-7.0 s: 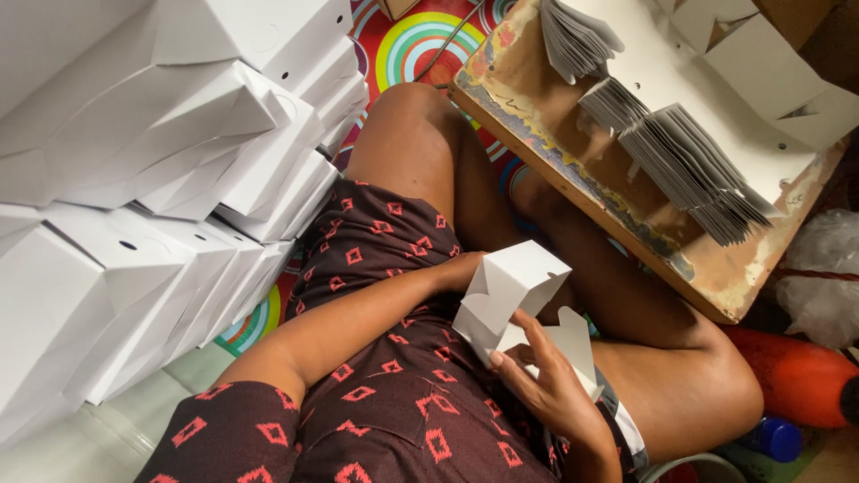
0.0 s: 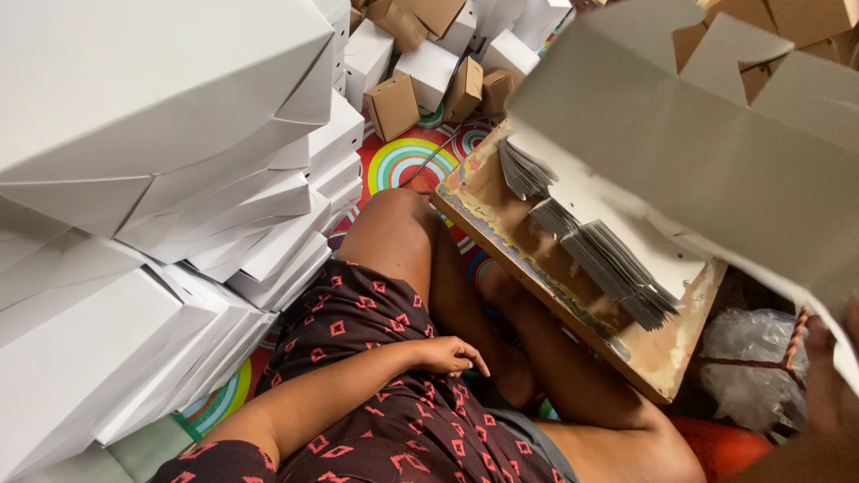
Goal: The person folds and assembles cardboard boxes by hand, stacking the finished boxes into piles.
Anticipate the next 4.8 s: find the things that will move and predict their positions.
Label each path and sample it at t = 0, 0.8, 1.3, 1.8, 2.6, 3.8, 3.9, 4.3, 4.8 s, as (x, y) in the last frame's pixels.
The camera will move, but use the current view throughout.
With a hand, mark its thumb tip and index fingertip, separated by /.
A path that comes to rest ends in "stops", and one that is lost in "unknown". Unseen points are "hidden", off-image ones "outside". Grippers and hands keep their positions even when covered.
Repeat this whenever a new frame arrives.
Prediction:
flat white box blank: hidden (623, 209) (621, 202) (612, 201) (592, 196) (587, 194) (586, 193) (577, 193) (579, 195)
left hand: (467, 366)/(486, 376) (456, 377)/(472, 388) (459, 366)/(471, 378) (458, 362)/(473, 375) (460, 362)/(473, 373) stops

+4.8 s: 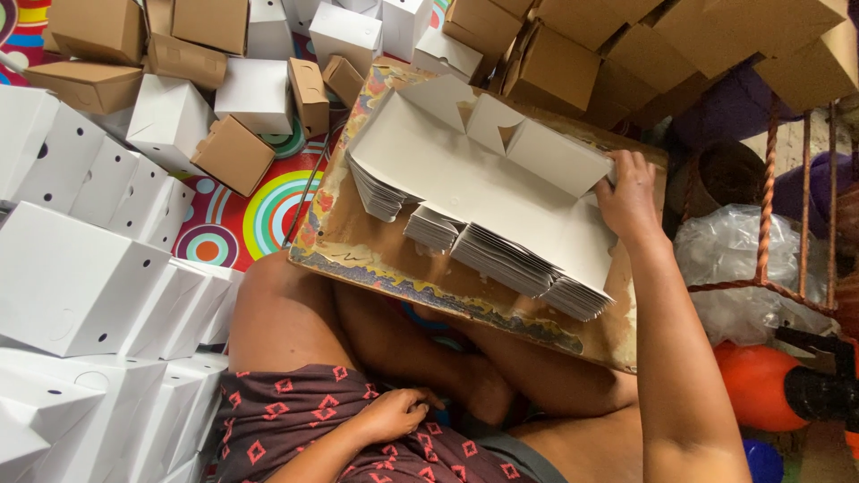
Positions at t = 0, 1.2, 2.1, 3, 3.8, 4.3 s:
flat white box blank: (486, 173) (487, 182) (490, 182) (502, 167) (520, 205) (520, 205)
left hand: (423, 407)/(442, 409) (423, 407)/(440, 409) (428, 406)/(447, 404) (426, 397)/(447, 399) (436, 398)/(457, 398) (441, 401)/(464, 399)
right hand: (605, 180)/(606, 160) (607, 174)/(610, 181) (614, 162)/(627, 153) (612, 171)/(623, 162) (605, 202)/(605, 176) outside

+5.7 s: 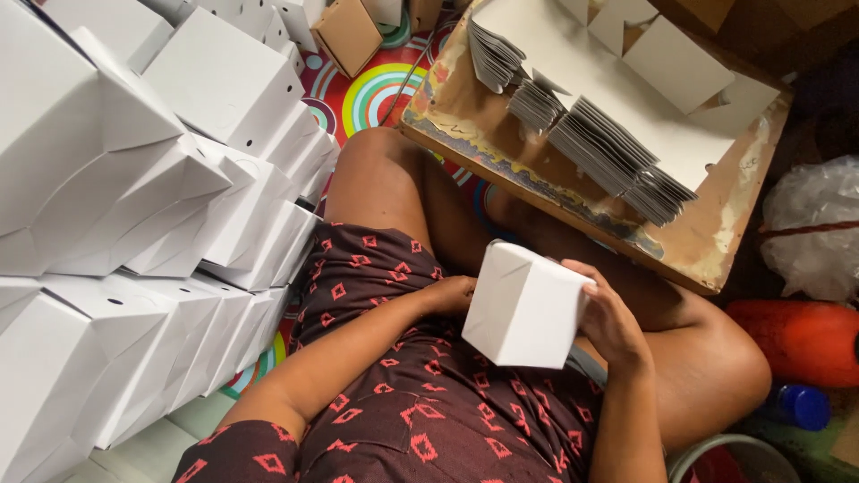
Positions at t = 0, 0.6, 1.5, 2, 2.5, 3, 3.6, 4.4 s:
white cardboard box: (526, 306) (511, 310) (548, 283) (534, 295) (533, 298) (534, 311) (536, 320) (527, 306)
left hand: (482, 303)/(483, 305) (489, 301)/(490, 296) (484, 281)/(500, 274) (485, 278)/(494, 281) (482, 283)/(486, 281) (481, 297)/(484, 296) (485, 301)/(478, 312) (492, 320)/(458, 329)
right hand: (582, 287)/(565, 264) (505, 314)/(542, 267) (515, 321)/(575, 272) (510, 336)/(546, 282) (509, 337)/(549, 283) (516, 351)/(570, 296) (543, 309)/(544, 262) (505, 336)/(494, 312)

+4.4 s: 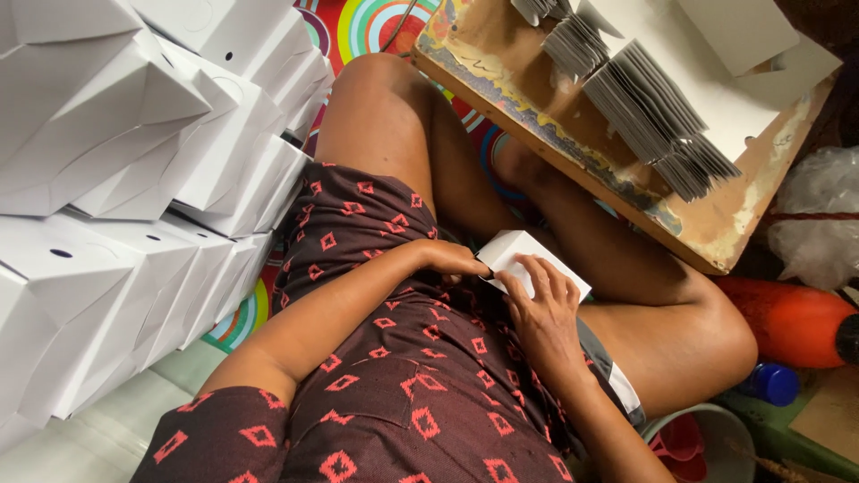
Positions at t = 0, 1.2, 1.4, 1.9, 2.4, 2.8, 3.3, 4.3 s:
white cardboard box: (532, 270) (520, 235) (515, 250) (513, 266) (502, 257) (495, 264) (480, 288) (485, 301)
left hand: (492, 281)/(454, 287) (471, 270)/(485, 194) (465, 275)/(483, 205) (467, 293)/(470, 243) (492, 259)/(470, 249) (488, 257)/(460, 274) (481, 229)/(493, 232) (465, 238)/(498, 254)
right hand: (509, 300)/(501, 275) (530, 272)/(522, 277) (532, 285)/(518, 291) (538, 297)/(517, 299) (506, 271)/(518, 226) (493, 319)/(509, 225) (503, 279)/(517, 235) (605, 319)/(577, 351)

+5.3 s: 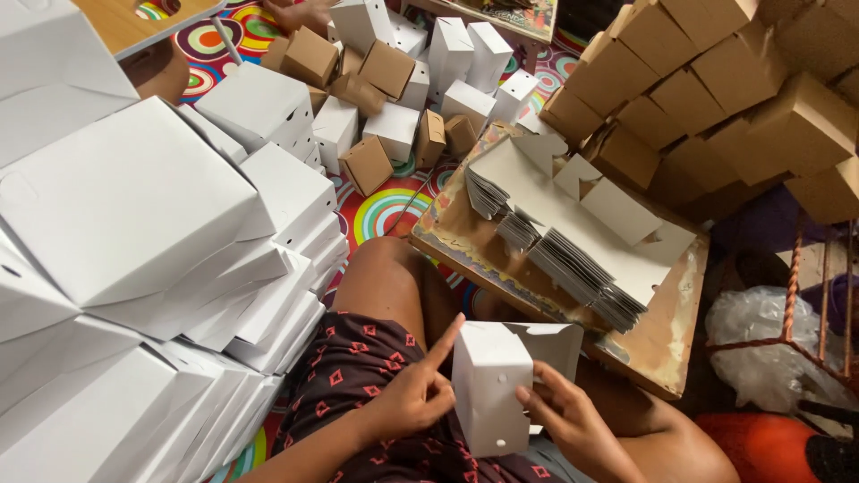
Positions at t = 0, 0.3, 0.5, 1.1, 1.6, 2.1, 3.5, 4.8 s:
white cardboard box: (502, 384) (488, 382) (490, 403) (500, 402) (496, 408) (496, 418) (466, 418) (501, 428)
left hand: (450, 399)/(461, 317) (452, 385)/(456, 332) (457, 416)/(462, 351) (457, 395)/(463, 354) (453, 400)/(466, 373) (452, 409)/(467, 381) (395, 403)/(410, 395) (443, 417)/(466, 394)
right hand: (518, 391)/(506, 370) (497, 432)/(491, 431) (497, 446)/(492, 432) (499, 444)/(511, 416) (495, 447)/(505, 461) (499, 441)/(499, 439) (556, 467)/(549, 442) (520, 458)/(528, 436)

